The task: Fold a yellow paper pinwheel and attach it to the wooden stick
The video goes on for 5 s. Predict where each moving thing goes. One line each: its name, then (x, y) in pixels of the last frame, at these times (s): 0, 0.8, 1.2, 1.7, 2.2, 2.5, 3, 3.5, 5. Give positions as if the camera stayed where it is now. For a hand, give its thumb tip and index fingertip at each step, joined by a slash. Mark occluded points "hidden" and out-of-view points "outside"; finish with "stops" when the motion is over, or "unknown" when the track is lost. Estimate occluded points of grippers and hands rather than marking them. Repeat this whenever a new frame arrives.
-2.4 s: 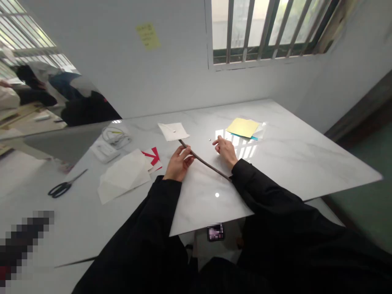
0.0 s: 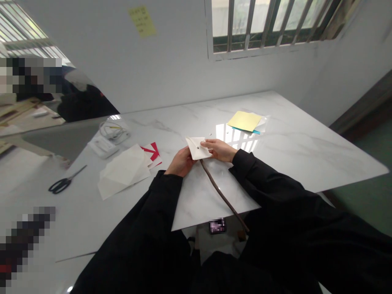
brown wooden stick: (223, 196) (209, 204) (207, 204) (202, 208) (194, 205) (193, 206) (192, 206) (190, 206) (188, 207)
creased white paper: (198, 148) (197, 149) (198, 149) (198, 148) (202, 141) (200, 143) (199, 143) (195, 142) (198, 148)
small dark pushpin: (198, 148) (197, 149) (198, 149) (199, 148) (202, 140) (200, 143) (199, 142) (195, 142) (201, 147)
left hand: (198, 145)/(199, 145) (199, 148)/(201, 148) (199, 147)/(202, 147) (198, 145)/(199, 147) (193, 146)/(191, 146) (202, 149)/(198, 148) (200, 147)/(197, 147) (197, 146)/(191, 147) (200, 147)/(196, 153)
right hand: (198, 144)/(199, 146) (199, 151)/(197, 147) (199, 150)/(197, 146) (199, 151)/(198, 147) (203, 140)/(205, 137) (201, 142)/(203, 139) (200, 142)/(203, 137) (200, 137)/(202, 137) (202, 148)/(201, 148)

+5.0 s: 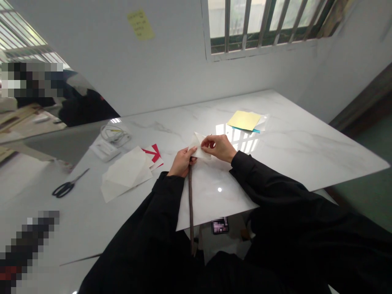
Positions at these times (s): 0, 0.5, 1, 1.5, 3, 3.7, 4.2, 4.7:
small dark pushpin: (202, 147) (202, 146) (223, 133) hidden (227, 134) stops
left hand: (201, 147)/(197, 153) (201, 147)/(197, 153) (200, 147)/(195, 151) (195, 143)/(192, 145) (195, 142)/(192, 146) (196, 142)/(193, 146) stops
right hand: (203, 148)/(202, 148) (202, 148)/(202, 148) (223, 133)/(222, 133) (207, 134)/(210, 143) (203, 148)/(201, 136) (201, 146)/(203, 130) (208, 145)/(203, 127) (201, 147)/(201, 128)

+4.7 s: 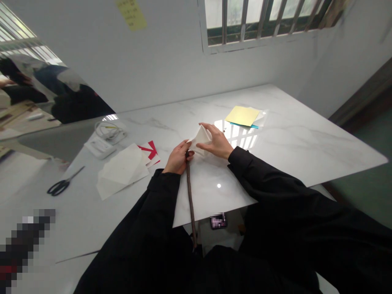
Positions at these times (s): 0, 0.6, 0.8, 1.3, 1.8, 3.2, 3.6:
left hand: (196, 141)/(192, 143) (193, 138)/(189, 142) (189, 137)/(186, 142) (184, 135)/(182, 142) (182, 135)/(183, 136) (183, 136)/(182, 145) (188, 134)/(188, 144)
right hand: (199, 144)/(198, 125) (205, 132)/(202, 132) (205, 128)/(208, 137) (204, 145)/(202, 140) (202, 131)/(203, 133) (204, 129)/(206, 132) (207, 122)/(207, 130)

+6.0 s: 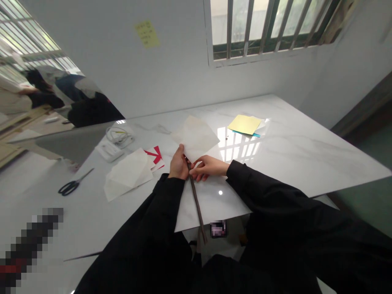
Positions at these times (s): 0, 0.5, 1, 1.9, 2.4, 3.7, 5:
brown wooden stick: (197, 201) (212, 180) (211, 181) (208, 177) stops
creased white paper: (195, 136) (169, 145) (114, 161) (126, 170) stops
yellow paper square: (245, 124) (245, 124) (245, 124) (245, 124) (244, 123) (234, 99) (199, 140)
left hand: (182, 141)/(189, 147) (157, 146)/(159, 149) (120, 171)/(112, 169) (140, 175)/(131, 170) (170, 163)/(173, 159) (188, 149)/(192, 147) (191, 143)/(187, 139)
right hand: (186, 178)/(192, 172) (194, 169)/(195, 165) (195, 169)/(194, 167) (235, 132)/(237, 122) (242, 128)/(243, 126) (250, 108)/(246, 108) (209, 143)/(208, 140)

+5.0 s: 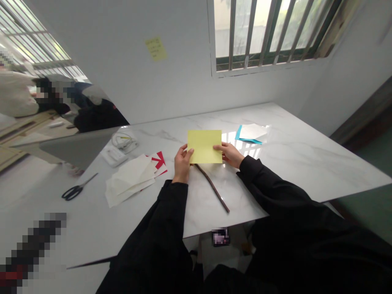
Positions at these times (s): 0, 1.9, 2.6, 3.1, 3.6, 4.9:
yellow paper square: (205, 146) (207, 143) (202, 143) (200, 149) (201, 149) (205, 154)
left hand: (195, 149)/(190, 145) (199, 152)/(196, 138) (191, 147)/(193, 138) (189, 144)/(195, 138) (192, 146)/(195, 137) (195, 150)/(201, 139)

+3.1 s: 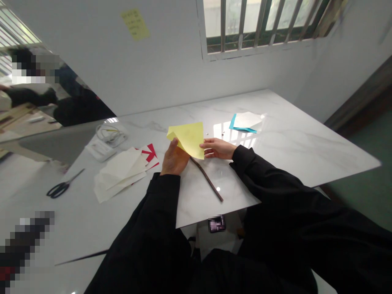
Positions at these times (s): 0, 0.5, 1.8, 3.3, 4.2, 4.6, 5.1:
yellow paper square: (188, 139) (189, 139) (194, 144) (200, 145) stops
left hand: (178, 135)/(185, 128) (181, 137)/(186, 127) (186, 141)/(193, 130) (197, 142)/(198, 136) (199, 142)/(196, 135) (188, 136)/(186, 130) (184, 133)/(192, 126)
right hand: (197, 147)/(201, 146) (204, 126)/(204, 138) (204, 127)/(200, 136) (200, 142)/(201, 139) (197, 146)/(200, 145) (197, 147)/(199, 145) (199, 142)/(201, 140)

